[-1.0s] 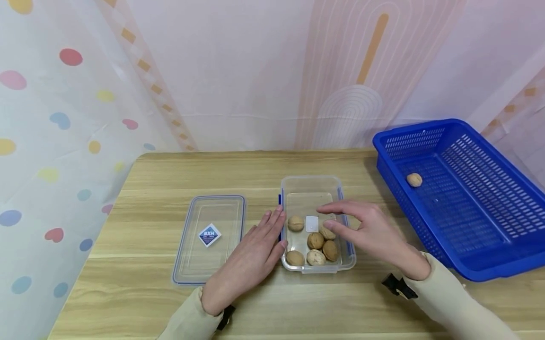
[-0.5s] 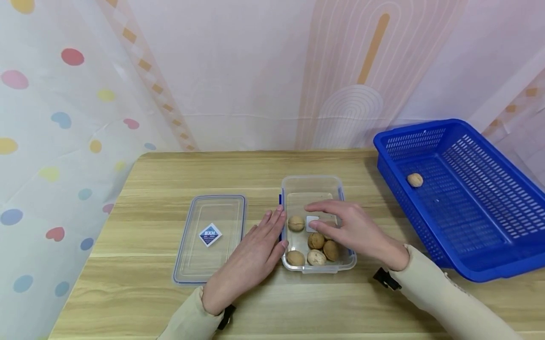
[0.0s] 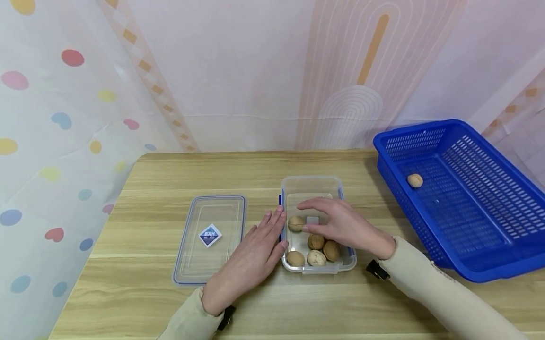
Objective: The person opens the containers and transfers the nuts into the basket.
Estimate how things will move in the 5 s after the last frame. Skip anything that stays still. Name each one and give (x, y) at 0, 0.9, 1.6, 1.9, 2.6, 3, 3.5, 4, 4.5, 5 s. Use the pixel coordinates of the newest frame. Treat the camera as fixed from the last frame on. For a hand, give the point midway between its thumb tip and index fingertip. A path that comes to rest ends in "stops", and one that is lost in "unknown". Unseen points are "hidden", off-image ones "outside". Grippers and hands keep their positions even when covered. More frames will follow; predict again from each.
light brown walnut: (295, 224) (295, 223) (296, 223) (299, 220) (307, 220) (312, 219) (318, 218) (332, 216) (358, 212) (394, 207)
right hand: (287, 216) (280, 219) (282, 220) (285, 217) (292, 217) (297, 216) (305, 217) (320, 215) (345, 210) (380, 208)

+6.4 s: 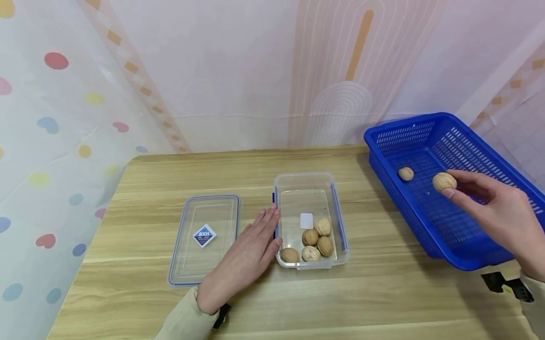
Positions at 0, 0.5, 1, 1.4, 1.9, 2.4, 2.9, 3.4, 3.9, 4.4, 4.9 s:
light brown walnut: (445, 183) (443, 187) (439, 193) (432, 196) (427, 203) (427, 209) stops
right hand: (431, 181) (429, 185) (424, 190) (417, 193) (411, 200) (410, 206) (410, 204) (424, 195) (415, 197) (379, 212) (337, 226)

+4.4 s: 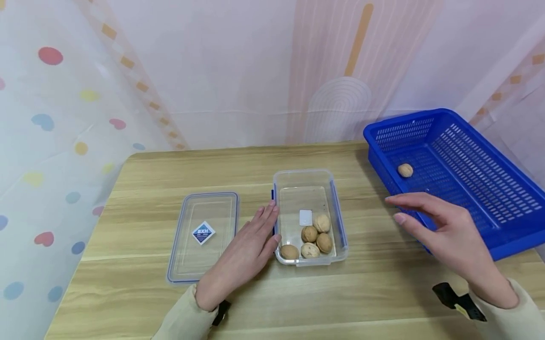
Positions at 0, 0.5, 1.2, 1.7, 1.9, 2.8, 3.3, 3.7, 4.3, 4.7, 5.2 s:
smooth tan walnut: (290, 252) (290, 252) (290, 252) (290, 252) (290, 252) (288, 251) (289, 251) (291, 246) (301, 232) (313, 230) (331, 227)
right hand: (378, 208) (336, 222) (290, 233) (279, 235) (275, 237) (273, 248) (274, 250) (274, 244) (286, 230) (300, 228) (318, 224)

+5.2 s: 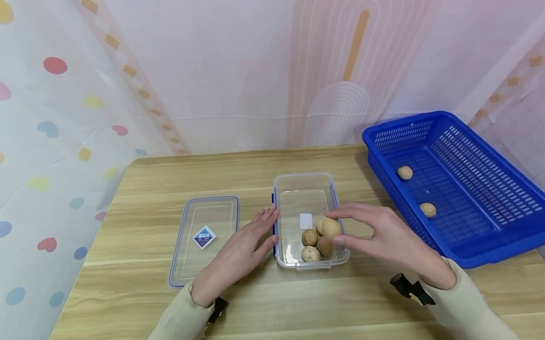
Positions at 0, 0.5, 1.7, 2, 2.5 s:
smooth tan walnut: (331, 230) (352, 229) (420, 192) (431, 174) (438, 148)
right hand: (318, 227) (338, 227) (406, 188) (417, 171) (425, 144)

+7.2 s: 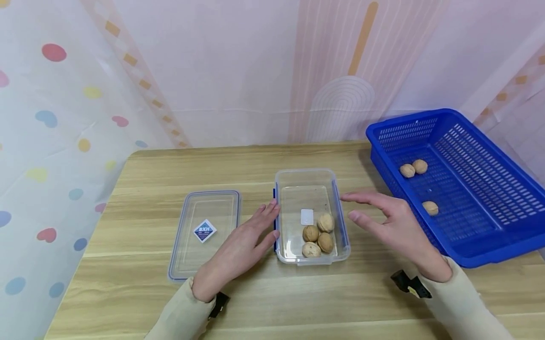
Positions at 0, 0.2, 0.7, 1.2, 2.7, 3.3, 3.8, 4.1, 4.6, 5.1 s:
darker brown walnut: (311, 233) (311, 233) (311, 233) (311, 233) (310, 232) (309, 226) (316, 218) (321, 217) (335, 214) (361, 210)
right hand: (332, 206) (321, 212) (303, 221) (296, 224) (296, 230) (295, 224) (302, 218) (307, 217) (324, 212) (348, 210)

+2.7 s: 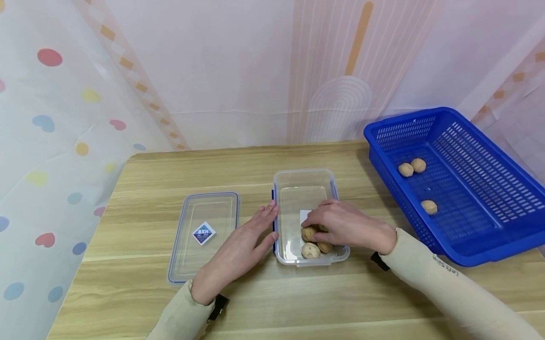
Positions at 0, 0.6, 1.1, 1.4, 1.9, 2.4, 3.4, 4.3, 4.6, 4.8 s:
darker brown walnut: (309, 233) (308, 227) (315, 219) (320, 218) (334, 214) (359, 210) (432, 184) (461, 147) (456, 145) (453, 144)
right hand: (295, 231) (294, 225) (301, 219) (306, 218) (322, 213) (346, 210) (419, 181) (450, 143) (443, 143) (441, 142)

